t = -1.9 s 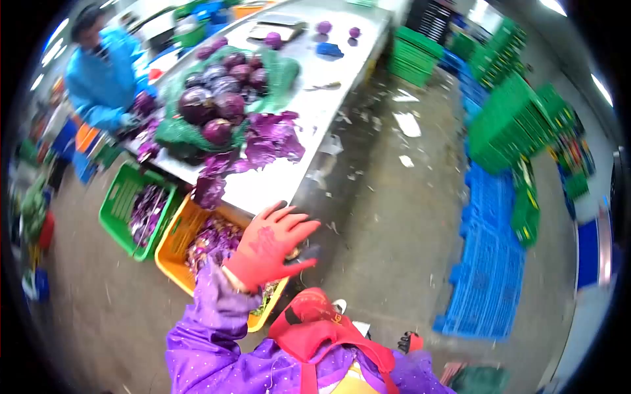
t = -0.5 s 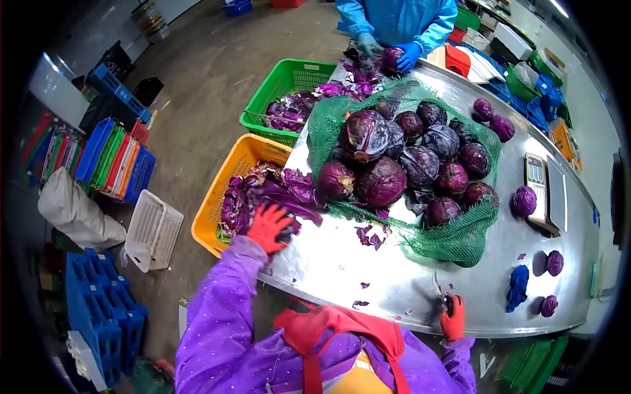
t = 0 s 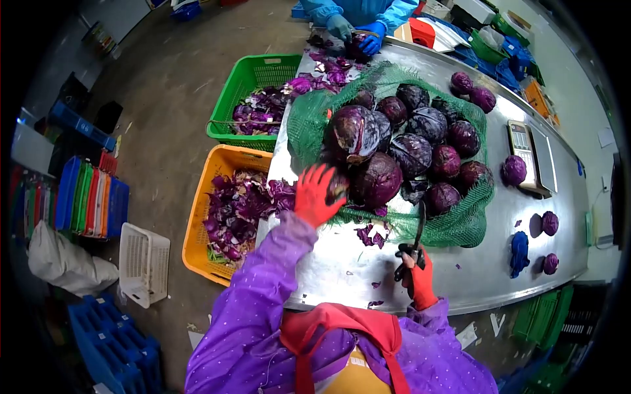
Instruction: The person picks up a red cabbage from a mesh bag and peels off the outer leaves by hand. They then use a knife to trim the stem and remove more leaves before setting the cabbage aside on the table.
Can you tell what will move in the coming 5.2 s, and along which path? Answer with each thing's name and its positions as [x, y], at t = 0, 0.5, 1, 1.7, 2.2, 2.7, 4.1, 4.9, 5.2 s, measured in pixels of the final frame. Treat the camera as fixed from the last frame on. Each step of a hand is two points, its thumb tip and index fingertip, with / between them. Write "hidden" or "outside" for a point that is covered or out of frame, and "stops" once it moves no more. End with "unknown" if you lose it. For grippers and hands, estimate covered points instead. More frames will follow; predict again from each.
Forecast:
small red cabbage: [332, 185] [322, 281] [316, 275] [292, 258] [294, 255] [283, 262] [290, 260] [293, 258] [295, 256]
knife: [417, 239] [381, 252] [337, 267] [313, 253] [308, 241] [305, 231] hidden [272, 257] [270, 250]
left hand: [342, 199]/[333, 169] [329, 282]/[321, 252] [320, 296]/[310, 258] [303, 268]/[270, 247] [306, 261]/[271, 243] [284, 271]/[261, 248] [288, 263]/[278, 242] [307, 275]/[271, 246] [307, 274]/[272, 244]
right hand: [405, 254]/[405, 246] [374, 264]/[370, 258] [343, 270]/[341, 262] [321, 279]/[324, 269] [320, 276]/[324, 266] [321, 264]/[318, 258] [326, 236]/[324, 228] [298, 255]/[297, 238] [299, 255]/[297, 237]

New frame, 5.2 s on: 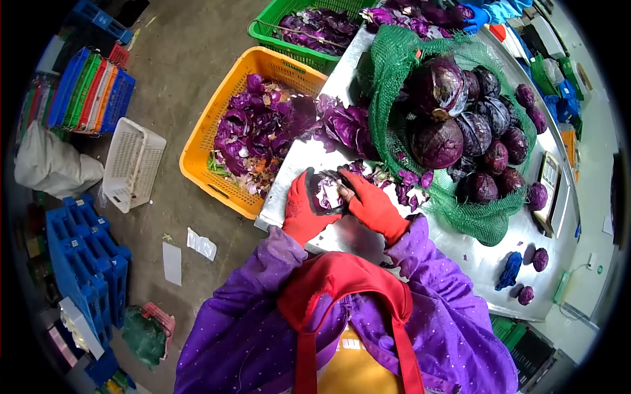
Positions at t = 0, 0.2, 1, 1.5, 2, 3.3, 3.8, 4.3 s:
knife: [343, 182] [342, 185] [372, 186] [345, 169] [356, 172] [351, 186] [366, 194] [345, 190]
left hand: [336, 215]/[308, 170] [337, 212]/[309, 169] [334, 209]/[308, 174] [338, 212]/[312, 173] [337, 209]/[319, 169] [340, 204]/[324, 165] [332, 209]/[302, 174] [345, 215]/[318, 174]
right hand: [343, 193]/[343, 172] [345, 193]/[345, 170] [371, 197]/[375, 183] [352, 185]/[350, 171] [354, 178]/[357, 168] [356, 192]/[354, 168] [370, 199]/[367, 186] [361, 207]/[359, 176]

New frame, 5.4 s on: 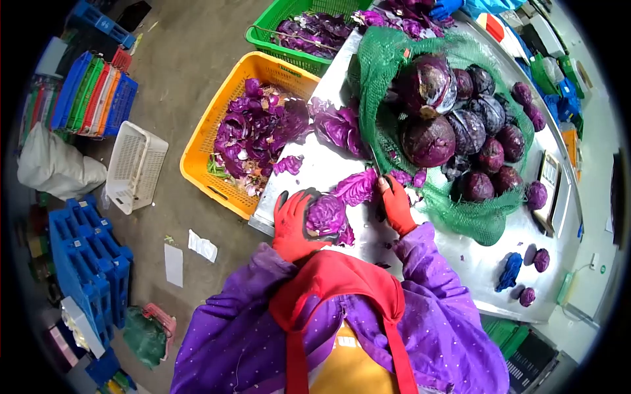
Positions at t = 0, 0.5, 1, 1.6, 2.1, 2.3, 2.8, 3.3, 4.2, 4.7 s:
small red cabbage: [324, 215] [311, 197] [313, 184] [294, 198] [314, 193] [316, 197] [311, 201] [307, 200] [289, 171] [417, 224]
knife: [380, 172] [370, 152] [345, 172] [366, 169] [343, 175] [361, 170] [322, 181] [370, 161] [372, 155] [419, 242]
left hand: [330, 240]/[313, 193] [314, 214]/[300, 175] [315, 193]/[299, 165] [302, 213]/[283, 174] [321, 216]/[297, 167] [320, 224]/[300, 169] [319, 225]/[304, 174] [309, 226]/[295, 174] [254, 169]/[298, 156] [392, 218]/[398, 229]
right hand: [380, 180]/[377, 178] [368, 159]/[374, 153] [335, 178]/[339, 163] [353, 182]/[358, 169] [335, 185]/[339, 176] [351, 178]/[356, 176] [328, 200]/[324, 177] [362, 174]/[364, 160] [358, 182]/[360, 159] [425, 236]/[415, 215]

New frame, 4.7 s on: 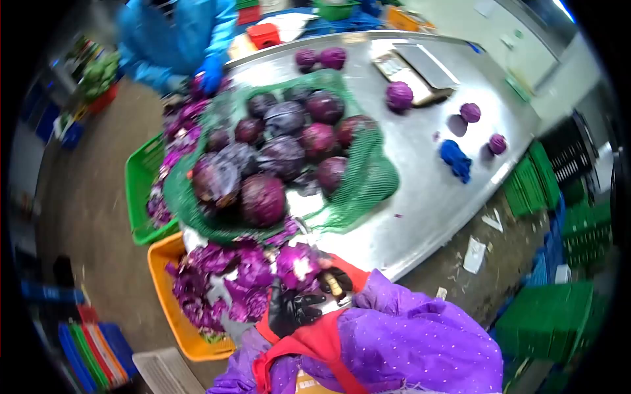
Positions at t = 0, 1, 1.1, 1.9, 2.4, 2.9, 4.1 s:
small red cabbage: [298, 266] [447, 198] [458, 195] stops
large red cabbage: [217, 180] [217, 180] [217, 180] [245, 278] [257, 302] [259, 304] [256, 295]
knife: [323, 268] [444, 170] [393, 189] [299, 227] [261, 274] [277, 294] [284, 287]
pile of loose purple cabbage leaves: [219, 260] [208, 260] [200, 262] stops
left hand: [277, 283]/[302, 277] [221, 271]/[199, 261] [234, 238]/[208, 225] [257, 285]/[215, 277] [274, 316]/[227, 303] [271, 311]/[231, 306] [261, 301]/[227, 292]
right hand: [317, 263]/[302, 256] [442, 179]/[444, 171] [394, 195]/[392, 185] [297, 244]/[293, 236] [261, 288]/[266, 286] [291, 309]/[289, 298] [291, 300]/[291, 289]

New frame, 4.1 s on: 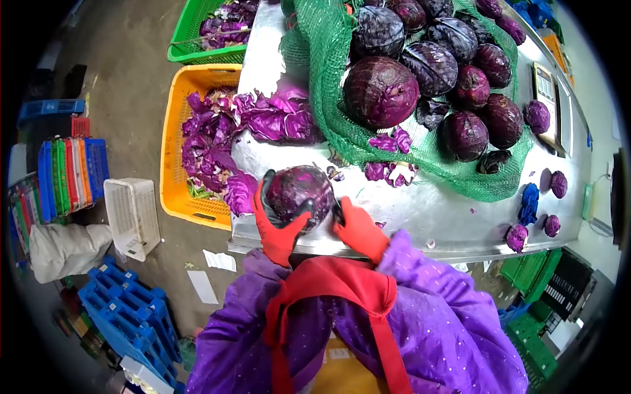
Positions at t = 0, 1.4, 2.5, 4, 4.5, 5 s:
large red cabbage: [300, 196] [287, 216] [298, 209] [293, 202] [290, 202] [290, 189]
knife: [334, 202] [318, 168] [314, 153] [313, 148] [321, 178] [297, 180]
left hand: [310, 213]/[269, 177] [296, 236]/[251, 211] [298, 229]/[268, 181] [297, 218]/[260, 176] [305, 226]/[256, 188] [307, 214]/[260, 177]
right hand: [334, 222]/[341, 209] [320, 188]/[321, 174] [316, 159]/[314, 151] [320, 159]/[316, 149] [329, 197]/[328, 163] [309, 185]/[303, 161]

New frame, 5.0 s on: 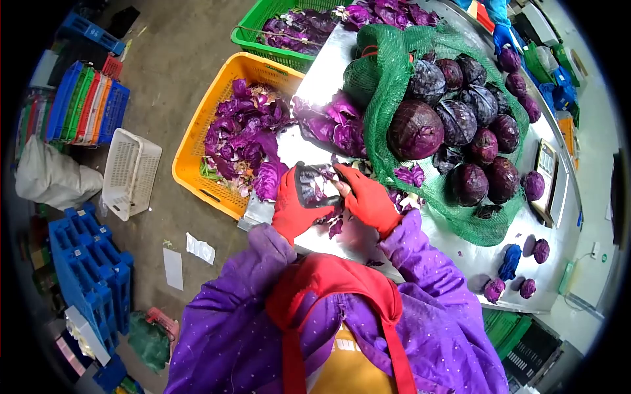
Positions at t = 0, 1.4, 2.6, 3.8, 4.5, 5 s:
large red cabbage: [318, 186] [312, 190] [299, 192] [311, 184] [301, 196] [312, 191]
knife: [333, 177] [320, 184] [371, 179] [320, 165] [349, 161] [323, 174]
left hand: [329, 211]/[298, 166] [328, 214]/[290, 170] [307, 219]/[277, 169] [321, 212]/[287, 162] [314, 220]/[277, 177] [325, 214]/[284, 166]
right hand: [342, 184]/[342, 164] [337, 195]/[336, 169] [365, 185]/[368, 173] [324, 175]/[323, 151] [348, 174]/[346, 159] [319, 193]/[321, 164]

